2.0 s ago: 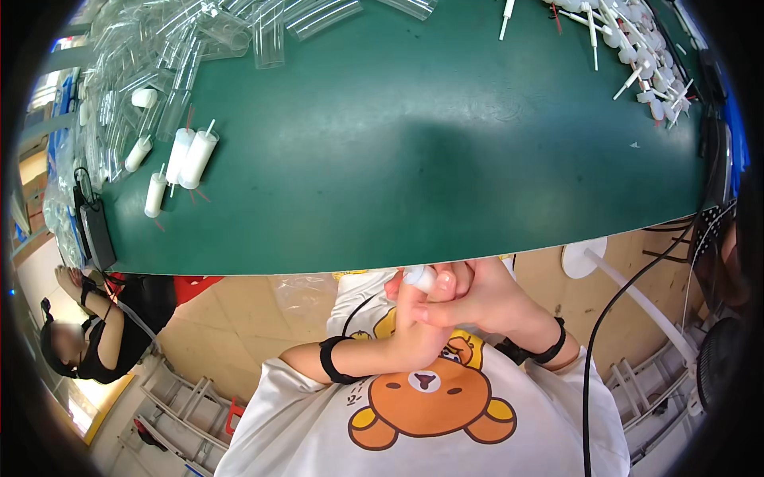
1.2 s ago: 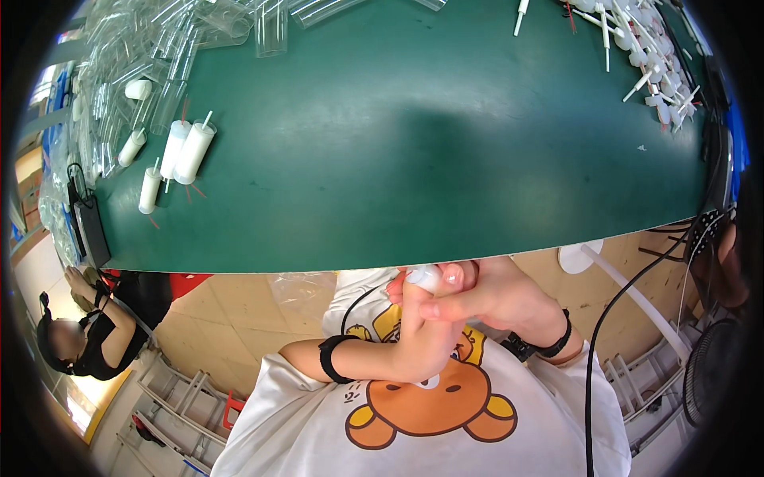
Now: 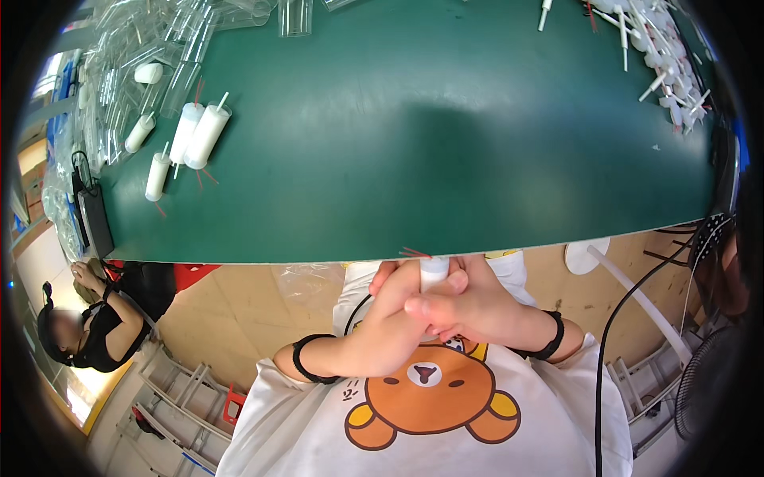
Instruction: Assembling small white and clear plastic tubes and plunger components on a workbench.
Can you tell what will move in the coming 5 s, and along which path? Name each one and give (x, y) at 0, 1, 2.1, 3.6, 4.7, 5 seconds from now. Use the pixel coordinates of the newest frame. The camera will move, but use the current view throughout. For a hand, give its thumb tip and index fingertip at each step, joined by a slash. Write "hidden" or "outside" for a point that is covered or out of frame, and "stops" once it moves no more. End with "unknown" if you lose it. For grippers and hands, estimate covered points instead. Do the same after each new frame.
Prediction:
assembled white and clear tube with red wires: (434, 272) (430, 304) (412, 269) (432, 346) (295, 161) (259, 161)
left hand: (453, 270)/(454, 290) (411, 306)/(468, 288) (425, 272)/(422, 295) (443, 358)/(449, 329) (345, 283)/(362, 252) (333, 255)/(345, 220)
right hand: (408, 305)/(386, 261) (409, 355)/(403, 275) (389, 317)/(400, 246) (473, 339)/(482, 330) (359, 185)/(357, 170) (430, 186)/(439, 148)

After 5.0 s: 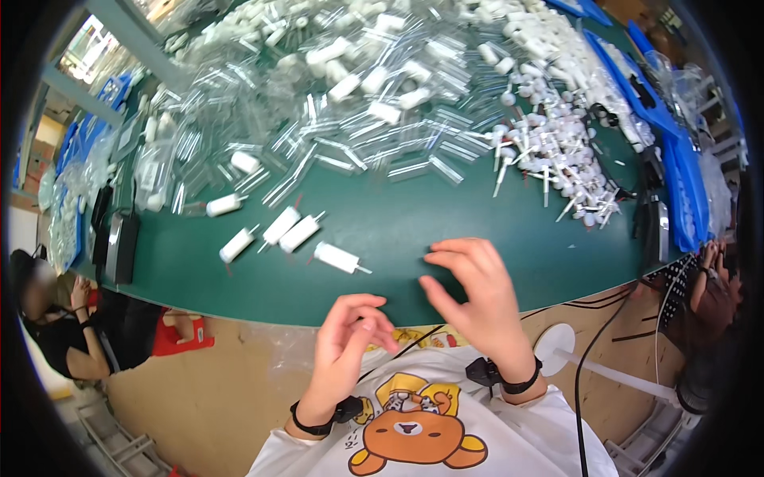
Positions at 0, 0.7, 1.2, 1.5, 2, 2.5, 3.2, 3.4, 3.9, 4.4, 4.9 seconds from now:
white plunger with round cap and red wires: hidden hidden (601, 133) (470, 58) (396, 60) (390, 58) (458, 267) (481, 267) (471, 278) (426, 288) (430, 281)
white cylindrical core: (413, 98) (413, 98) (413, 98) (413, 98) (413, 98) (397, 103) (407, 291) (416, 297) (440, 282) stops
left hand: (372, 322)/(380, 302) (368, 317)/(375, 301) (370, 319)/(377, 306) (371, 318)/(378, 306) (373, 319)/(379, 305) (373, 317)/(380, 306) (405, 304)/(413, 272) (417, 307)/(415, 275) (444, 291)/(441, 254) (436, 291)/(439, 255) (430, 294)/(439, 255)
right hand: (432, 282)/(439, 262) (579, 221)/(582, 221) (605, 168)/(591, 147) (480, 95)/(463, 95) (415, 79)/(411, 80) (407, 82)/(395, 89) (457, 302)/(434, 302) (471, 302)/(449, 301) (470, 315)/(446, 309) (451, 325)/(431, 320) (447, 320)/(432, 315)

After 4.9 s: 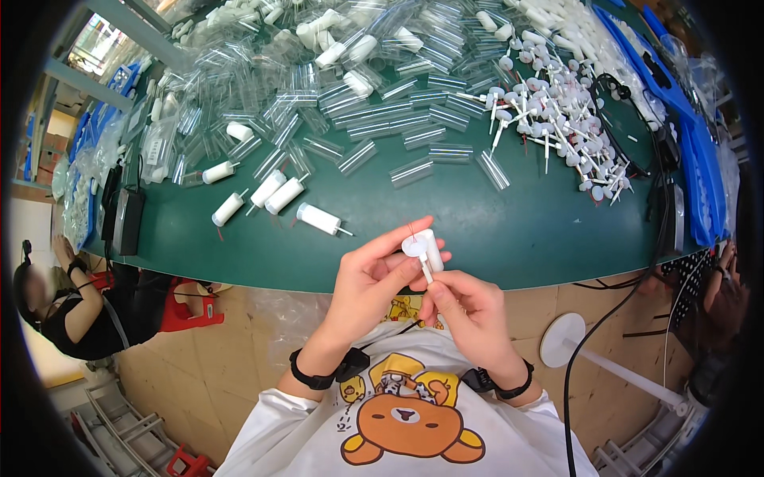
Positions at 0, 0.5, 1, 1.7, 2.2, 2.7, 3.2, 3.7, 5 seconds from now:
white plunger with round cap and red wires: (415, 247) (420, 243) (410, 239) (434, 250) (440, 248) (449, 249) (498, 272) (521, 295) (497, 323)
white cylindrical core: (430, 250) (432, 251) (425, 252) (432, 272) (434, 267) (436, 264) (471, 275) (494, 300) (470, 322)
clear plastic tube: (411, 172) (411, 172) (411, 172) (411, 172) (411, 172) (411, 172) (411, 172) (436, 230) (443, 324)
left hand: (414, 260)/(426, 220) (417, 256)/(425, 220) (415, 260)/(421, 217) (430, 278)/(416, 257) (433, 273)/(423, 253) (436, 276)/(430, 255) (429, 253)/(426, 231) (433, 245)/(433, 219) (454, 339)/(450, 307)
right hand: (432, 290)/(417, 284) (439, 285)/(422, 280) (427, 278)/(419, 275) (451, 242)/(436, 229) (454, 244)/(437, 233) (437, 275)/(437, 239) (470, 283)/(481, 260) (499, 311)/(506, 281) (463, 330)/(472, 315)

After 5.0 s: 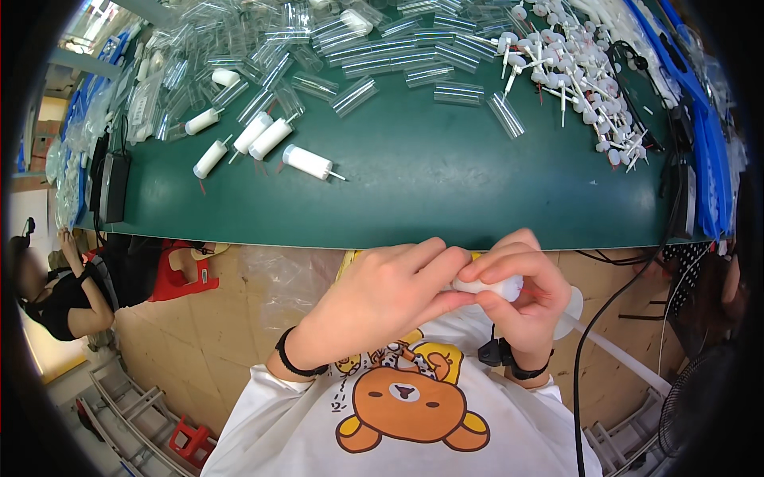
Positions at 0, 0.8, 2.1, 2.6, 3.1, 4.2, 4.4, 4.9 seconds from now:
white plunger with round cap and red wires: (511, 287) (490, 302) (447, 257) (424, 269) (415, 280) (415, 270) (414, 273) (415, 265)
white cylindrical core: (480, 285) (461, 301) (441, 281) (418, 291) (411, 306) (412, 278) stops
clear plastic tube: (451, 285) (443, 302) (442, 281) (418, 290) (412, 301) (414, 268) stops
left hand: (460, 303)/(456, 266) (462, 321)/(457, 285) (436, 270)/(472, 259) (418, 268)/(452, 269) (419, 288)/(433, 301) (428, 273)/(419, 296) (430, 273)/(421, 296) (421, 275)/(428, 286)
right hand: (471, 294)/(483, 276) (447, 318)/(454, 287) (454, 273)/(464, 252) (425, 311)/(440, 272) (409, 347)/(424, 284) (387, 295)/(398, 273) (388, 302)/(399, 275) (389, 309)/(403, 261)

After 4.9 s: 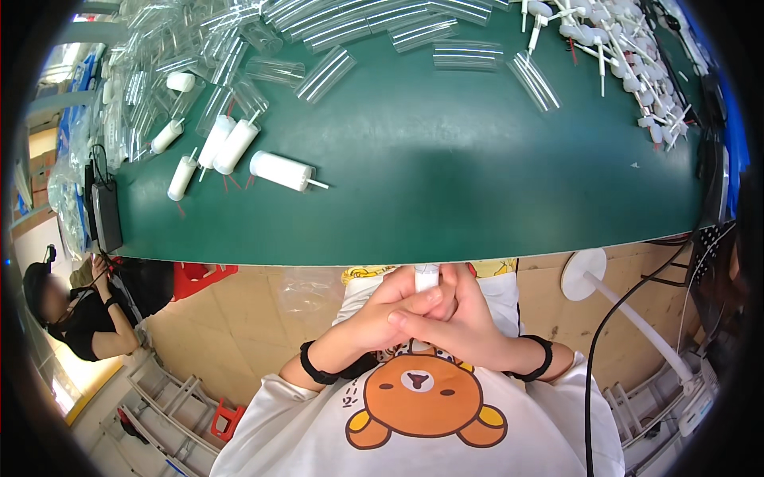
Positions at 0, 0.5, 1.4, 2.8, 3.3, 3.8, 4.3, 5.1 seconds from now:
white plunger with round cap and red wires: (426, 270) (414, 276) (424, 277) (420, 267) (421, 270) (409, 281) (409, 270) (414, 282)
white cylindrical core: (426, 281) (418, 300) hidden hidden hidden (412, 299) (411, 291) hidden
clear plastic tube: (426, 279) (417, 296) (424, 281) (420, 271) (421, 273) (411, 295) (410, 287) (415, 285)
left hand: (432, 286)/(442, 293) (402, 295)/(437, 286) (443, 290)/(449, 288) (425, 274)/(433, 284) (427, 281)/(439, 275) (427, 311)/(437, 291) (405, 295)/(437, 282) (439, 291)/(443, 287)
right hand: (399, 321)/(413, 261) (406, 328)/(412, 267) (415, 303)/(411, 265) (401, 280)/(396, 265) (400, 282)/(400, 269) (396, 325)/(396, 262) (389, 313)/(392, 268) (412, 302)/(408, 264)

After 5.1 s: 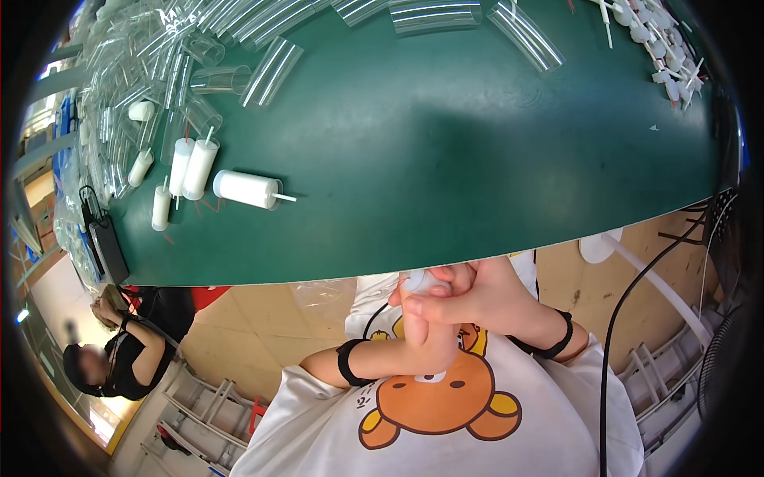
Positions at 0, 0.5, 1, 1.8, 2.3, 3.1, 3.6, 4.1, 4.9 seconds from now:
white plunger with round cap and red wires: (417, 280) (417, 280) (421, 281) (409, 275) (413, 283) (397, 294) (380, 329) (371, 349) (372, 330)
white cylindrical core: hidden hidden hidden (411, 291) (407, 300) (401, 314) (394, 352) (406, 361) (410, 337)
clear plastic tube: (418, 284) (418, 284) (422, 284) (411, 288) (413, 288) (400, 310) (392, 348) (402, 359) (406, 336)
left hand: (445, 288)/(449, 283) (445, 293)/(451, 283) (450, 295)/(455, 277) (422, 297)/(430, 299) (420, 304)/(431, 290) (387, 320)/(421, 308) (360, 364)/(446, 323) (374, 394)/(380, 334) (391, 373)/(368, 306)
right hand: (417, 302)/(408, 261) (420, 302)/(408, 261) (423, 300)/(411, 272) (391, 317)/(392, 265) (383, 309)/(392, 280) (389, 351)/(389, 267) (402, 381)/(407, 292) (445, 354)/(458, 352) (436, 341)/(448, 331)

